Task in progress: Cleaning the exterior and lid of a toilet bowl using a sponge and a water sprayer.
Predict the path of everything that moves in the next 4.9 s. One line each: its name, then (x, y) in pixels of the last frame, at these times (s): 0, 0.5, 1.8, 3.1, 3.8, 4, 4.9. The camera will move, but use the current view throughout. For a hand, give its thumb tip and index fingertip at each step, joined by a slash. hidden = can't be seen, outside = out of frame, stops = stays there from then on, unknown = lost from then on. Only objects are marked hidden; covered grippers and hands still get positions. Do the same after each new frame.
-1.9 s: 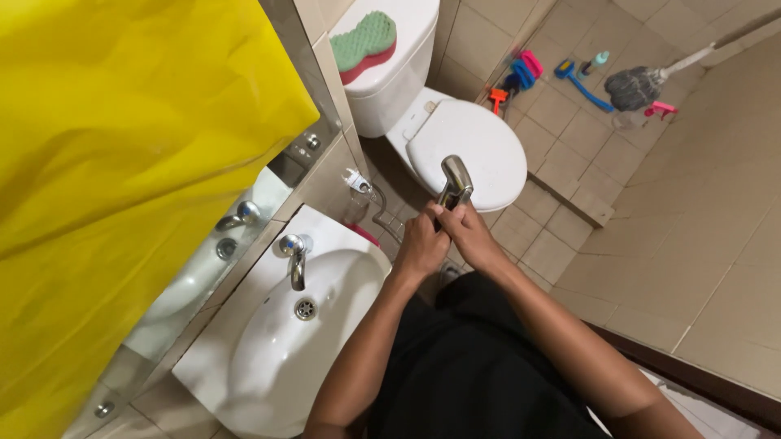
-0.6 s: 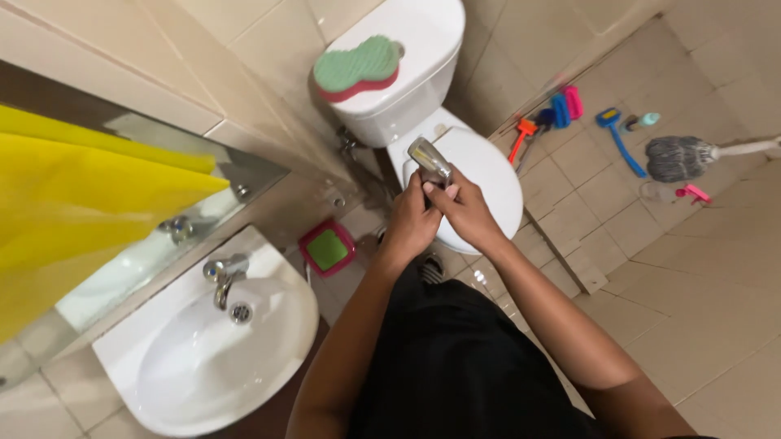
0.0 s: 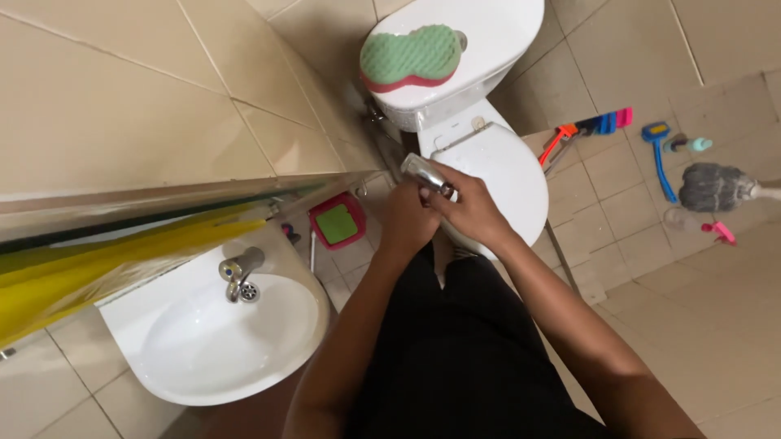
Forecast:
chrome handheld water sprayer: (427, 178) (360, 159) (313, 124) (322, 207) stops
pink and green sponge: (410, 57) (410, 57) (410, 57) outside (426, 53) (426, 103) (446, 177)
left hand: (437, 196)/(430, 183) (376, 136)/(364, 127) (307, 82)/(284, 73) (416, 32)/(427, 0) (419, 97)/(428, 68) (417, 138)/(429, 112) (442, 196)/(449, 177)
right hand: (427, 195)/(423, 160) (377, 139)/(361, 116) (314, 95)/(305, 81) (447, 25)/(444, 11) (435, 93)/(432, 58) (433, 136)/(434, 103) (447, 199)/(449, 183)

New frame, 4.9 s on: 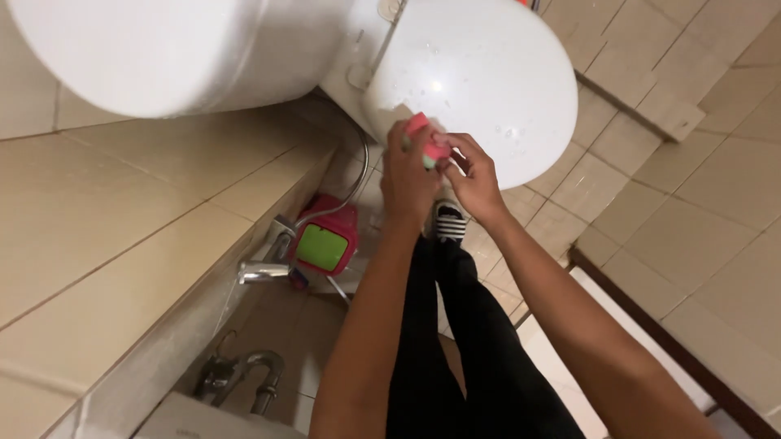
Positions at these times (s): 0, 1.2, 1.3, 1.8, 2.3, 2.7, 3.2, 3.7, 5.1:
pink and green sponge: (428, 141) (411, 79) (410, 83) (408, 89) (411, 106) (418, 81) (429, 44) (431, 38) (389, 126)
left hand: (437, 168)/(430, 127) (417, 96)/(403, 54) (418, 96)/(409, 60) (417, 102)/(407, 71) (424, 115)/(406, 85) (419, 95)/(421, 50) (428, 63)/(430, 13) (429, 57)/(430, 10) (396, 134)/(390, 103)
right hand: (448, 168)/(437, 139) (481, 113)/(510, 94) (478, 113)/(507, 94) (475, 112)/(502, 93) (475, 109)/(505, 90) (473, 109)/(503, 90) stops

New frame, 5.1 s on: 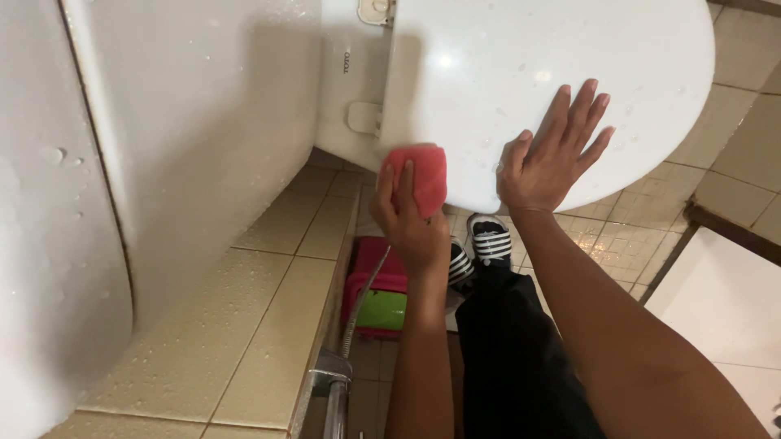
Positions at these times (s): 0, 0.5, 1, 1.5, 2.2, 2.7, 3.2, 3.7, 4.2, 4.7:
pink and green sponge: (416, 179) (422, 121) (420, 102) (420, 86) (428, 158) (433, 149) (431, 63) (427, 64) (437, 130) (440, 160)
left hand: (430, 195)/(410, 163) (432, 135)/(414, 96) (433, 119)/(414, 77) (435, 109)/(412, 60) (443, 175)/(424, 143) (442, 166)/(426, 128) (444, 87)/(422, 34) (440, 94)/(419, 38) (445, 154)/(431, 110) (456, 178)/(435, 144)

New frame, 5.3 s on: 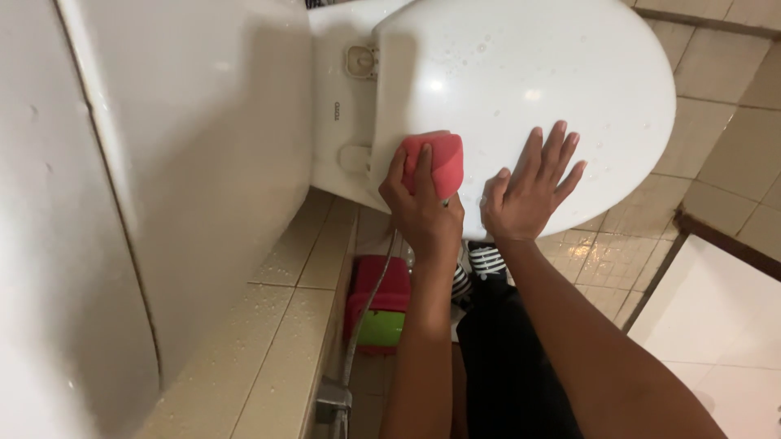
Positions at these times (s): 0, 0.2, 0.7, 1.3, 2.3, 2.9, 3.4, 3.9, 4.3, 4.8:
pink and green sponge: (432, 165) (435, 149) (438, 114) (434, 92) (424, 167) (425, 174) (429, 137) (429, 111) (422, 114) (418, 99)
left hand: (446, 176)/(425, 147) (448, 164)/(429, 131) (454, 129)/(430, 89) (449, 114)/(424, 68) (436, 181)/(416, 150) (441, 184)/(419, 156) (443, 148)/(420, 116) (443, 126)/(418, 90) (439, 128)/(411, 91) (437, 115)/(407, 73)
right hand: (505, 167)/(539, 126) (508, 168)/(544, 129) (510, 169)/(545, 130) (506, 166)/(542, 126) (502, 167)/(538, 127) (506, 167)/(540, 127) (509, 163)/(545, 123) (510, 165)/(540, 122) (506, 132)/(531, 99) (492, 132)/(509, 83)

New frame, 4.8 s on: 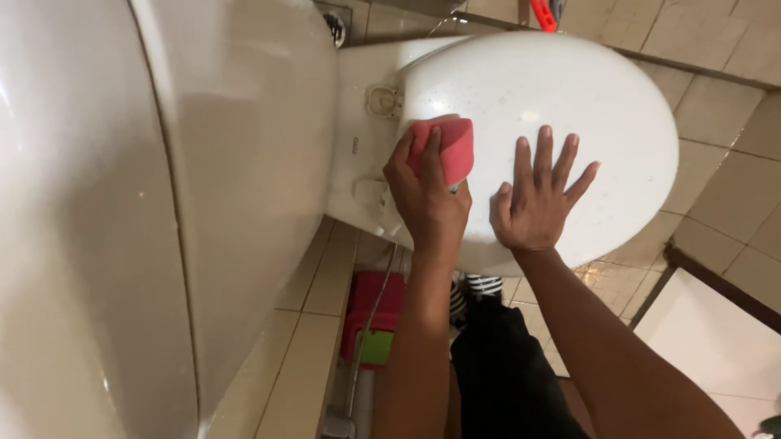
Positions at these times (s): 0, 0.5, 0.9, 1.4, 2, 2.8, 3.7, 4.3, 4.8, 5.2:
pink and green sponge: (442, 151) (445, 113) (445, 76) (443, 99) (435, 154) (432, 193) (433, 241) (439, 262) (459, 219) (468, 192)
left hand: (457, 165)/(435, 130) (459, 129)/(438, 89) (461, 89)/(437, 54) (461, 120)/(436, 77) (448, 174)/(429, 135) (444, 208)/(427, 177) (444, 252)/(429, 228) (452, 272)/(434, 250) (470, 234)/(456, 204) (481, 206)/(462, 174)

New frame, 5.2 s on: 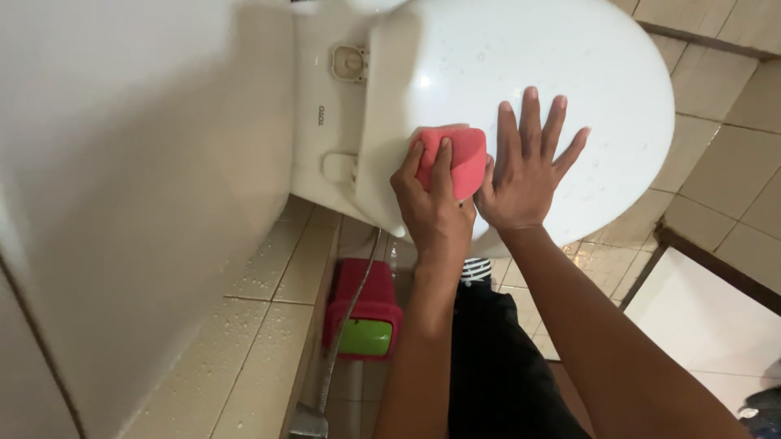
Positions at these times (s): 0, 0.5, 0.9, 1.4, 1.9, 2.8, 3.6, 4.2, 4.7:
pink and green sponge: (451, 162) (457, 136) (458, 146) (458, 178) (455, 208) (453, 233) (462, 210) (465, 180) (471, 153)
left hand: (467, 178)/(444, 140) (481, 158)/(450, 113) (483, 164)/(451, 126) (468, 197)/(452, 160) (464, 230)/(452, 195) (464, 250)/(449, 219) (476, 230)/(457, 195) (480, 190)/(461, 160) (495, 171)/(466, 132)

